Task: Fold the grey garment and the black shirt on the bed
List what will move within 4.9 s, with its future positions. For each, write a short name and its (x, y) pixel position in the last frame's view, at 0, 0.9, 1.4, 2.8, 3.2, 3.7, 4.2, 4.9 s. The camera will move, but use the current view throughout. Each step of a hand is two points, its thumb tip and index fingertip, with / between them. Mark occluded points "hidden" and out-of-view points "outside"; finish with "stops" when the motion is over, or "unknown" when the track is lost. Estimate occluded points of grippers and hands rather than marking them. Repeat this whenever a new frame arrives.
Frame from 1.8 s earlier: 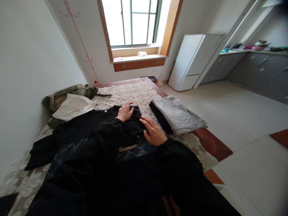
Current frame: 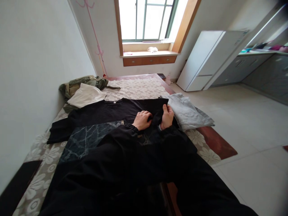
left hand: (151, 121)/(153, 118) (150, 118)/(150, 112) (140, 104)/(138, 101) (141, 114)/(134, 103) (138, 115)/(134, 106) (135, 112)/(133, 104) (150, 105)/(146, 104) (149, 101)/(148, 100)
right hand: (165, 105)/(163, 106) (155, 109)/(153, 104) (147, 121)/(146, 109) (153, 123)/(147, 121) (154, 127)/(146, 118) (156, 126)/(152, 114) (155, 126)/(153, 124) (157, 126)/(154, 125)

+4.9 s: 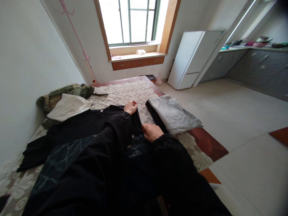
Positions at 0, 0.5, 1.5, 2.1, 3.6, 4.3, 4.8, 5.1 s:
left hand: (137, 106)/(137, 105) (138, 106)/(138, 103) (140, 107)/(139, 104) (140, 106)/(138, 104) (126, 114)/(126, 114) (131, 119)/(127, 114) (134, 123)/(130, 112) (141, 131)/(143, 121)
right hand: (146, 133)/(143, 132) (144, 132)/(145, 133) (141, 130)/(144, 129) (149, 129)/(150, 131) (139, 136)/(135, 126) (137, 110)/(138, 108) unknown

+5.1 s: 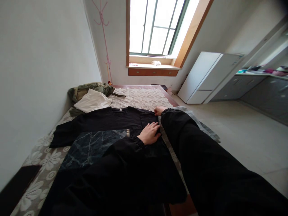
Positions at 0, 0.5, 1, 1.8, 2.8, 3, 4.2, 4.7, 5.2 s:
black T-shirt with marbled chest panel: (119, 150) (116, 149) (117, 149) (117, 157) (119, 156) (120, 157) (117, 155) stops
left hand: (158, 135)/(160, 126) (160, 135)/(161, 130) (162, 140)/(163, 136) (87, 137)/(90, 134) (78, 128)/(83, 118) (101, 142)/(113, 137) (83, 117)/(87, 116) (83, 115)/(83, 117) (86, 115)/(83, 115)
right hand: (155, 116)/(155, 115) (157, 117)/(155, 113) (157, 119)/(154, 116) (145, 122)/(146, 116) stops

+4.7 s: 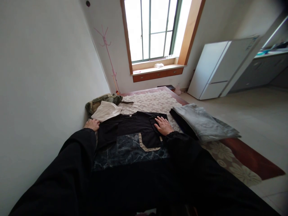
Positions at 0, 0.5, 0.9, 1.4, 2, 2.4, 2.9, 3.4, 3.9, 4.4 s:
left hand: (99, 124)/(99, 126) (101, 124)/(99, 124) (100, 144)/(97, 142) (94, 149)/(93, 151) (93, 151)/(95, 149) (93, 148)/(94, 147) (91, 147)/(92, 144) (95, 149)/(94, 146) (93, 149)/(93, 146) (93, 153)/(100, 149)
right hand: (155, 124)/(155, 119) (155, 124)/(155, 119) (155, 124)/(155, 119) (155, 125)/(155, 120) (156, 125)/(155, 119) (115, 154)/(113, 143) (106, 130)/(106, 124) (100, 138)/(103, 132) (106, 136)/(109, 125) (111, 138)/(111, 123)

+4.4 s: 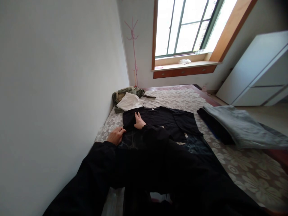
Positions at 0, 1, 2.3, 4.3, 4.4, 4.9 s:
black T-shirt with marbled chest panel: (155, 151) (157, 148) (154, 149) (154, 145) (155, 147) (160, 157)
left hand: (121, 135)/(126, 133) (125, 120)/(126, 115) (136, 118)/(132, 113) unknown
right hand: (135, 126)/(135, 113) outside/(140, 212) (178, 119)/(179, 113) outside outside outside

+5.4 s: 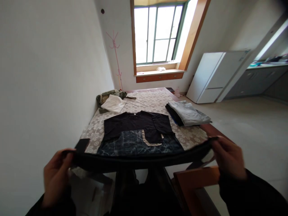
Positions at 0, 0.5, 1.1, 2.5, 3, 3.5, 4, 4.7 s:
black T-shirt with marbled chest panel: (139, 151) (137, 134) (138, 134) (138, 130) stops
left hand: (72, 155)/(72, 152) (111, 116)/(110, 117) (110, 115)/(109, 116) (109, 137)/(107, 131) (101, 142)/(98, 142) (104, 141)/(100, 141) (100, 143)/(96, 144) (134, 136)/(135, 128)
right hand: (208, 142)/(205, 145) (165, 113)/(163, 113) (164, 112)/(164, 111) (166, 132)/(167, 123) (175, 139)/(178, 142) (175, 136)/(179, 143) (177, 138)/(183, 144) (135, 135)/(135, 128)

